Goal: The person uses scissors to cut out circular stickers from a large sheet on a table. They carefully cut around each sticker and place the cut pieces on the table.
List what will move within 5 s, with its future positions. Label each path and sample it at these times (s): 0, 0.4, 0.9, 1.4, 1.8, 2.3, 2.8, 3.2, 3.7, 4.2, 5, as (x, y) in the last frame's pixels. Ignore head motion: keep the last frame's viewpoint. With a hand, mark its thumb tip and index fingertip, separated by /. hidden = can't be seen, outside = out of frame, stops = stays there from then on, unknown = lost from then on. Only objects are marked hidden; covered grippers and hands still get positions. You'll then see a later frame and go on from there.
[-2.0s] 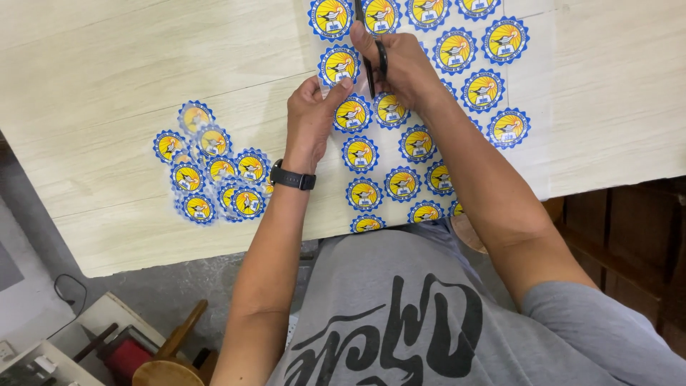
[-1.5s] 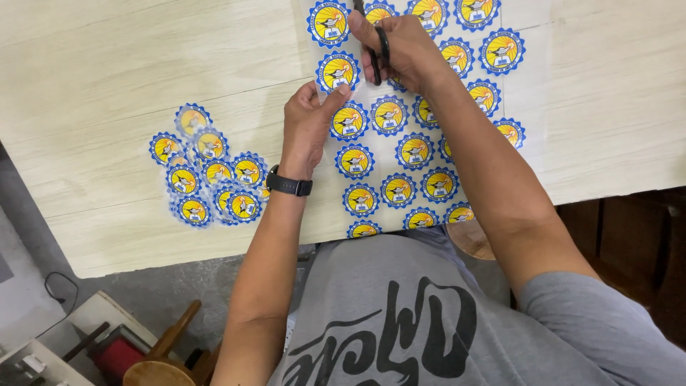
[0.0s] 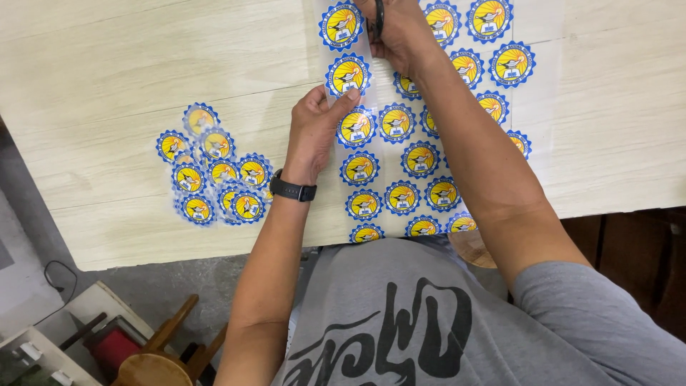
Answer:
black scissors: (376, 15) (377, 17) (391, 34) (428, 63) (402, 112) (408, 107) (413, 174) (399, 107) (365, 53) (353, 58) (344, 45)
large clear sticker sheet: (450, 102) (437, 108) (425, 100) (425, 100) (425, 100) (425, 100) (425, 100) (370, 101) (344, 92) (335, 81) (325, 85)
strip of yellow and blue stickers: (356, 125) (355, 127) (346, 120) (356, 116) (332, 114) (313, 108) (324, 149) (321, 147) (303, 168) (302, 169) (302, 179)
left hand: (361, 89)/(350, 85) (356, 94)/(350, 85) (364, 142)/(363, 121) (360, 96)/(332, 82) (358, 75)/(332, 69) (344, 92)/(325, 85) (320, 71)/(301, 71) (299, 73)/(281, 80) (284, 84)/(285, 82) (286, 84)/(283, 80) (285, 94)/(289, 88)
right hand: outside/(362, 14) outside/(364, 5) (361, 26)/(389, 71) (408, 89)/(438, 93) (391, 151)/(413, 145) (401, 153)/(418, 147) (412, 219)/(425, 206) (423, 142)/(425, 130) (384, 59)/(408, 60) (372, 68)/(393, 69) (369, 50)/(382, 45)

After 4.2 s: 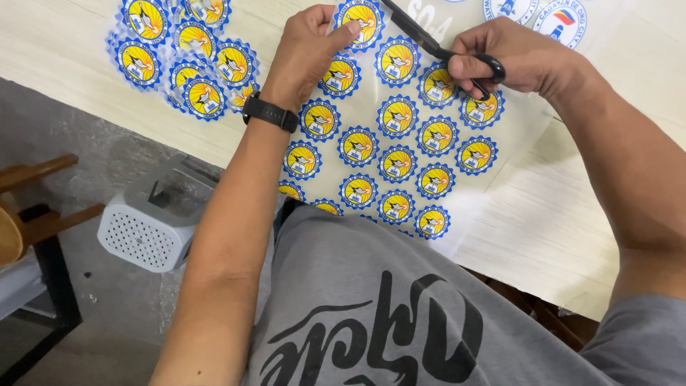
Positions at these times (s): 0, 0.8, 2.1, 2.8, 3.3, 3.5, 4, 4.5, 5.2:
black scissors: (434, 48) (433, 29) (471, 1) (452, 118) (438, 94) (435, 95) (432, 99) (431, 101) (423, 103)
large clear sticker sheet: (431, 66) (416, 62) (438, 82) stops
strip of yellow and blue stickers: (319, 118) (314, 129) (351, 124) (337, 107) (336, 116) (340, 123) (335, 131) (333, 133) (330, 137)
round yellow and blue sticker: hidden hidden outside outside outside (397, 3) (401, 15) (403, 17) (400, 30)
left hand: (361, 26)/(357, 18) (357, 36)/(358, 31) (370, 68)/(353, 92) (346, 63)/(346, 70) (348, 73)/(347, 80) (352, 74)/(347, 75) (357, 70)/(338, 93) (356, 72)/(343, 93) (358, 80)/(342, 100)
right hand: (446, 70)/(458, 83) (453, 52)/(463, 55) (425, 24)/(453, 20) (443, 172)/(461, 151) (434, 137)/(454, 121) (432, 144)/(453, 126) (437, 141)/(457, 128) (439, 142)/(452, 131) (432, 145)/(443, 135)

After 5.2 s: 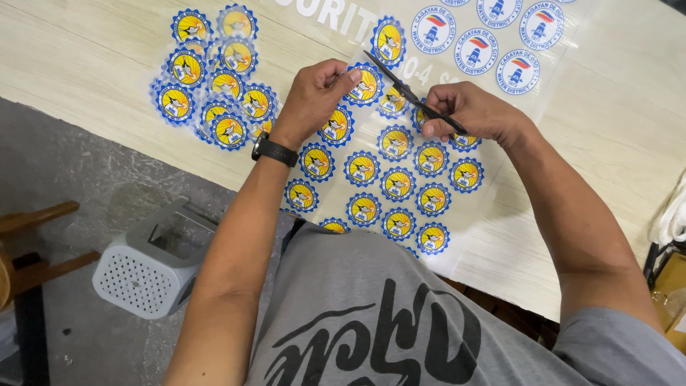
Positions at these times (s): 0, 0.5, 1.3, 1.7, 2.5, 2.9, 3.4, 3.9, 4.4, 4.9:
black scissors: (413, 96) (407, 99) (422, 43) (427, 133) (419, 121) (415, 120) (409, 116) (408, 115) (404, 114) (400, 113)
strip of yellow and blue stickers: (334, 125) (335, 129) (332, 137) (331, 125) (332, 132) (332, 132) (333, 136) (331, 137) stops
round yellow and blue sticker: (389, 42) (371, 49) stops
round yellow and blue sticker: hidden hidden (377, 58) (386, 47) (394, 60) (393, 63) (381, 67) (378, 64) (386, 72) (380, 72)
left hand: (358, 73)/(344, 93) (359, 80)/(349, 97) (340, 98)/(339, 110) (343, 85)/(338, 99) (348, 95)/(345, 103) (349, 96)/(345, 107) (348, 98)/(348, 104) (346, 99)/(346, 107) stops
right hand: (423, 131)/(432, 125) (418, 132)/(425, 128) (398, 62)/(418, 49) (435, 165)/(447, 159) (425, 153)/(438, 148) (425, 152)/(433, 147) (419, 149)/(430, 146) (421, 150)/(428, 145) (416, 144)/(425, 140) (412, 150)/(422, 139)

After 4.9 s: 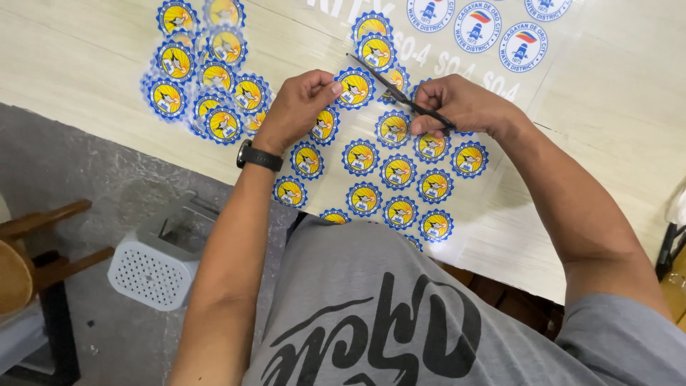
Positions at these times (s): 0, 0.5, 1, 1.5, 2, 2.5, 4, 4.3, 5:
black scissors: (399, 95) (381, 25) (421, 127) (398, 116) (392, 111) (393, 112) (390, 112) (388, 112) (396, 57)
strip of yellow and blue stickers: (323, 124) (307, 137) (317, 129) (314, 132) (315, 135) (318, 140) (314, 142) (312, 143) (305, 144)
round yellow and blue sticker: hidden (346, 48) (365, 45) (366, 52) (363, 50) (374, 59) (363, 67) (360, 74) hidden
left hand: (341, 87)/(341, 94) (320, 89)/(325, 94) (331, 84)/(311, 104) (332, 90)/(316, 109) (330, 90)/(318, 110) (338, 96)/(313, 116) (338, 101)/(307, 119) (335, 102)/(321, 121) (318, 96)/(295, 117)
right hand: (412, 135)/(423, 123) (355, 45)/(377, 33) (429, 162)/(441, 154) (402, 148)/(419, 139) (403, 148)/(416, 140) (403, 145)/(413, 141) (404, 147)/(414, 139) (400, 150)/(412, 138) (368, 77)/(394, 67)

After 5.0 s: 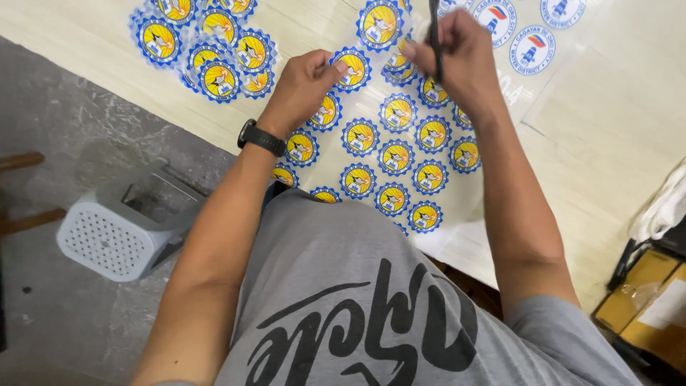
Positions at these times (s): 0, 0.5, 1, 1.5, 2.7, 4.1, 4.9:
black scissors: (435, 32) (422, 108) (416, 103) (406, 101) (404, 101) (402, 61) (434, 85)
strip of yellow and blue stickers: (324, 112) (322, 106) (321, 111) (323, 113) (321, 115) (330, 123) (327, 131)
round yellow and blue sticker: (379, 25) (380, 24) (385, 31) (385, 34) (379, 39) (378, 46) hidden
round yellow and blue sticker: hidden hidden hidden hidden hidden (363, 86) (381, 50)
left hand: (344, 63)/(317, 81) (344, 58)/(338, 75) (346, 66)/(346, 77) (347, 69)/(352, 76) (347, 72)/(353, 81) (359, 82)/(349, 96) (352, 77)/(325, 94)
right hand: (403, 49)/(430, 43) (424, 142)/(437, 137) (417, 138)/(431, 129) (410, 139)/(428, 132) (411, 141)/(426, 133) (381, 87)/(401, 77) (431, 130)/(442, 112)

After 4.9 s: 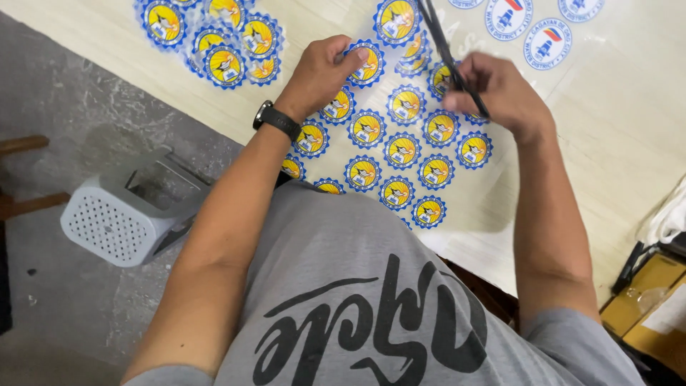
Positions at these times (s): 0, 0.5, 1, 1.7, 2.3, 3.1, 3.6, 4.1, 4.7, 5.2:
black scissors: (449, 59) (430, 90) (424, 87) (423, 89) (417, 84) (415, 84) (415, 86) (412, 83) (452, 25) (433, 118)
strip of yellow and blue stickers: (338, 105) (338, 104) (338, 106) (338, 108) (341, 110) (338, 115) (337, 116) (336, 117) (327, 116) (332, 108)
round yellow and blue sticker: (397, 20) (399, 19) (401, 20) (401, 23) (402, 20) (400, 31) (399, 35) (388, 35) hidden hidden
left hand: (364, 49)/(336, 66) (366, 48)/(346, 68) (368, 51)/(364, 67) (368, 52)/(373, 62) (370, 51)/(362, 71) (370, 60)/(363, 78) (370, 62)/(368, 78) (371, 65)/(371, 79) (350, 65)/(344, 82) (353, 58)/(344, 76)
right hand: (444, 105)/(456, 88) (435, 129)/(450, 120) (433, 124)/(449, 115) (434, 126)/(445, 121) (426, 122)/(436, 119) (430, 121)/(435, 117) (430, 122)/(437, 117) (424, 127)/(438, 115) (420, 34)/(443, 32) (436, 158)/(452, 150)

